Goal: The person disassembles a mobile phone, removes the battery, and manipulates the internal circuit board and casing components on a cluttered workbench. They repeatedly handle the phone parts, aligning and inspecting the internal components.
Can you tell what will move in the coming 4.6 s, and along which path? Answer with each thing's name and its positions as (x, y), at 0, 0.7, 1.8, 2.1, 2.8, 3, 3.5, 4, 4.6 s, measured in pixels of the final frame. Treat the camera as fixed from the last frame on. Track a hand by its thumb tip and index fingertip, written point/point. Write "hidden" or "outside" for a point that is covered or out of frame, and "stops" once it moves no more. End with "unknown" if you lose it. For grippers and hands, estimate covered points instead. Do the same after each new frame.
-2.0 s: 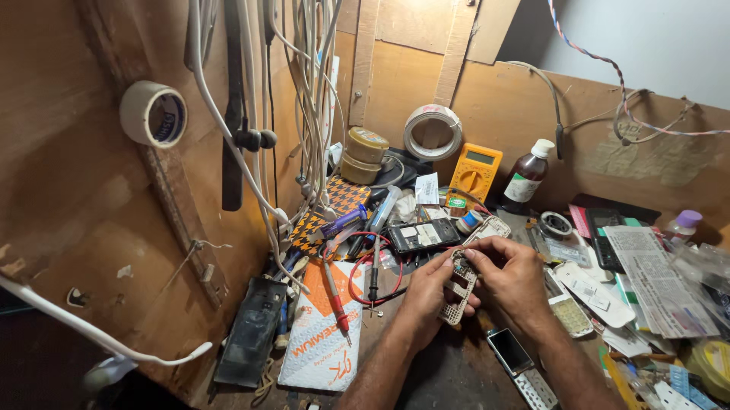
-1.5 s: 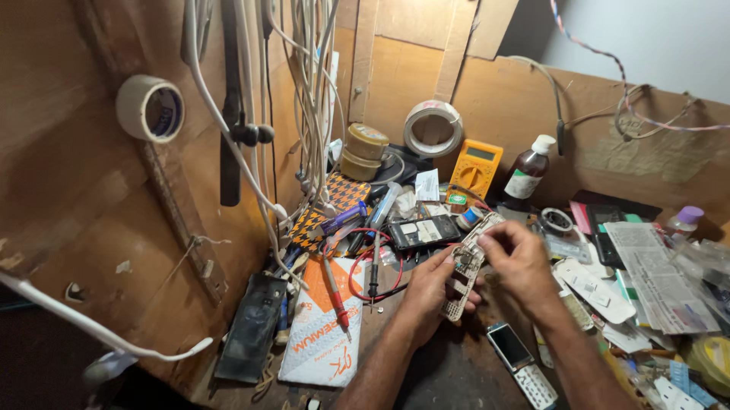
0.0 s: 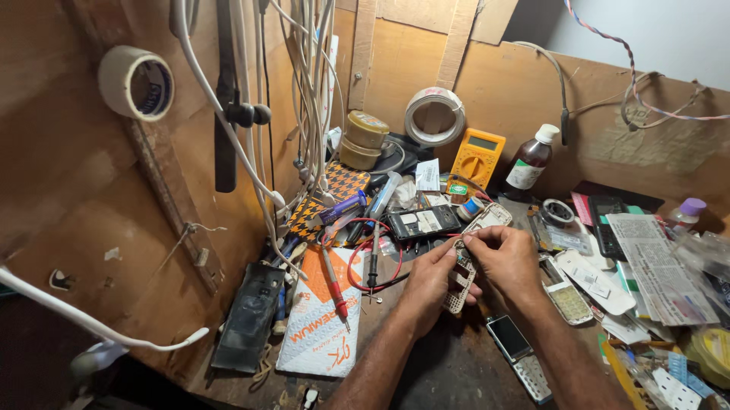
right hand: (468, 235)/(472, 240) (473, 238)/(470, 242) (467, 239)/(469, 243) (469, 239)/(465, 242) (473, 237)/(467, 238) (470, 236)/(467, 237) (469, 238)/(471, 234) (482, 228)/(483, 230) (474, 235)/(476, 234)

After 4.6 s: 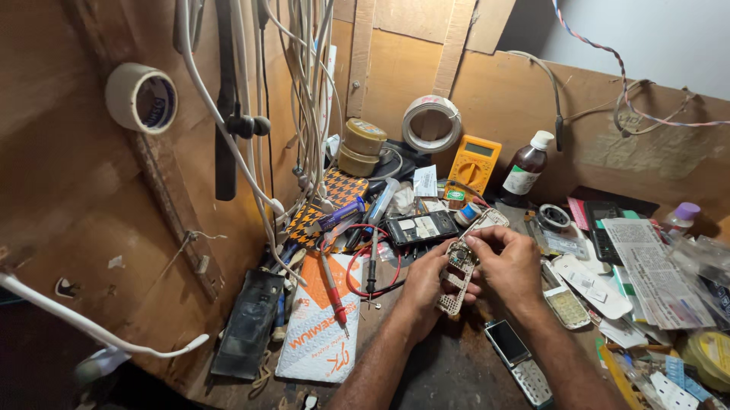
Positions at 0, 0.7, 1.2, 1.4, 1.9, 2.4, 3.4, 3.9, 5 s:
right hand: (471, 240)/(473, 239) (463, 241)/(470, 243) (463, 244)/(464, 247) (469, 244)/(464, 248) (463, 247)/(465, 243) (490, 240)/(480, 232) (493, 244)/(486, 239) (490, 243)/(483, 239) (477, 244)/(471, 238)

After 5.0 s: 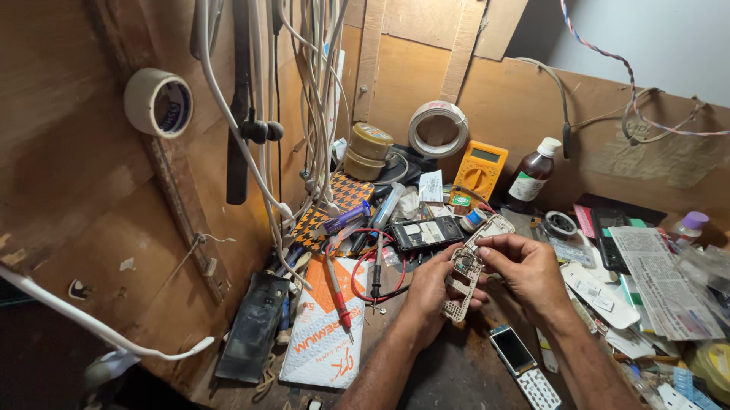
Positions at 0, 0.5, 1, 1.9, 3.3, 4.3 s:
left hand: (448, 265)/(469, 246) (448, 264)/(470, 246) (449, 265)/(471, 246) (465, 277)/(480, 260) stops

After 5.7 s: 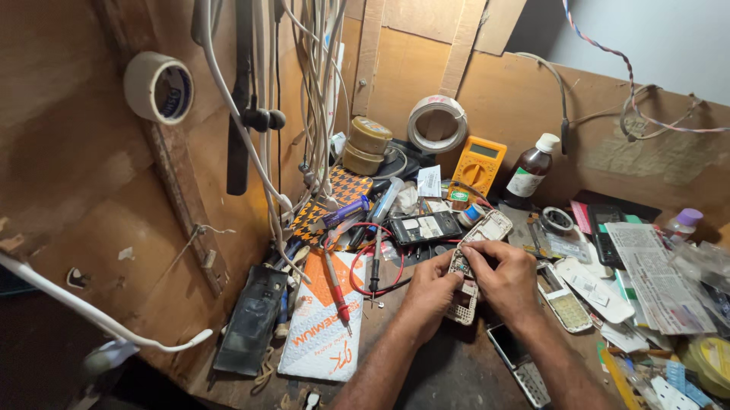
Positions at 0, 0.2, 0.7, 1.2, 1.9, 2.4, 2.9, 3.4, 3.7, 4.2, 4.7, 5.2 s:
right hand: (467, 250)/(469, 244) (472, 249)/(470, 241) (490, 254)/(484, 244) (467, 248)/(468, 244) (466, 247)/(470, 245) (480, 251)/(477, 242) (479, 253)/(474, 240) (466, 252)/(465, 239) (460, 254)/(459, 246) (459, 256)/(459, 248) (463, 255)/(461, 245) (477, 256)/(475, 243)

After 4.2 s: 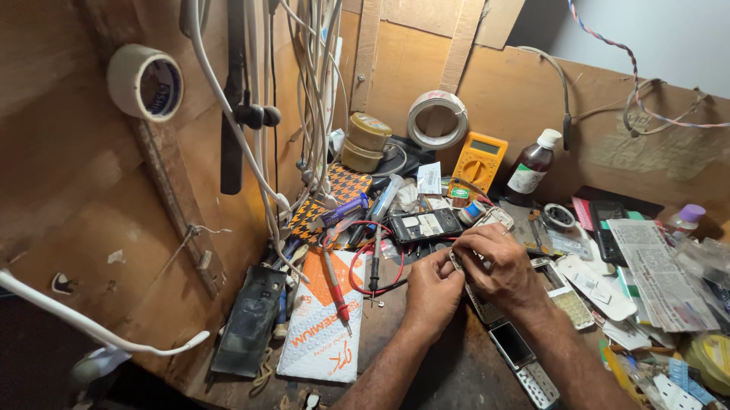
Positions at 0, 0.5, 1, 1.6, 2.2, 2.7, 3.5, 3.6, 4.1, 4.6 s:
beige phone inner frame: (472, 289) (475, 289) (477, 278) (480, 270) (496, 284) (470, 298) (488, 314) stops
phone front cover with keypad: (565, 295) (565, 295) (565, 295) (565, 295) (565, 295) (565, 295) (565, 295) (565, 295) (572, 298) (592, 300)
left hand: (460, 269)/(468, 252) (461, 271)/(470, 257) (462, 264)/(468, 253) (457, 267)/(464, 251) (405, 232)/(410, 222) (406, 233)/(409, 224) (415, 235)/(417, 226) (417, 234)/(418, 227) (425, 238)/(425, 234) (442, 246)/(443, 241)
right hand: (459, 254)/(459, 246) (464, 253)/(462, 242) (478, 253)/(476, 240) (467, 289)/(486, 257) (478, 295)/(498, 261) (454, 308)/(480, 277) (505, 289)/(527, 271) (535, 288)/(551, 280) (550, 307)/(582, 294) (563, 305)/(595, 283)

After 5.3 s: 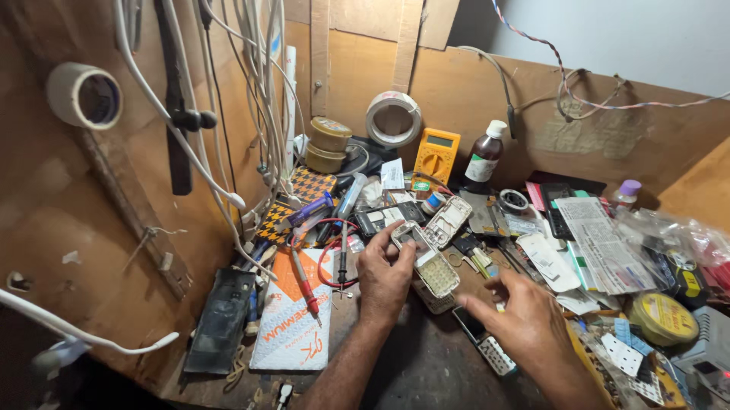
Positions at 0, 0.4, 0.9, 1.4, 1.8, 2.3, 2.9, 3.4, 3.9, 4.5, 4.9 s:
phone front cover with keypad: (425, 260) (431, 260) (427, 254) (447, 241) (433, 237) (431, 233) (424, 225) (425, 221) (425, 221) (424, 217) (424, 224)
blue phone circuit board with screen: (485, 339) (483, 337) (518, 279) (485, 239) (471, 233) (447, 224) (435, 229) (440, 234) stops
left hand: (412, 242)/(404, 221) (410, 243)/(402, 222) (403, 227)/(434, 227) (452, 223)/(448, 222) (415, 207)/(437, 212) (415, 209)/(433, 194) (409, 217)/(428, 201) (408, 215)/(428, 198) (405, 215)/(428, 197) (409, 207)/(433, 204) (429, 214)/(432, 203)
right hand: (463, 302)/(492, 285) (464, 329)/(491, 310) (513, 257)/(510, 258) (477, 230)/(468, 234) (476, 223)/(462, 235) (443, 222)/(453, 210) (426, 238)/(440, 211) (429, 246)/(446, 214) (431, 248)/(444, 214) (432, 250)/(447, 215) (476, 234)/(470, 226)

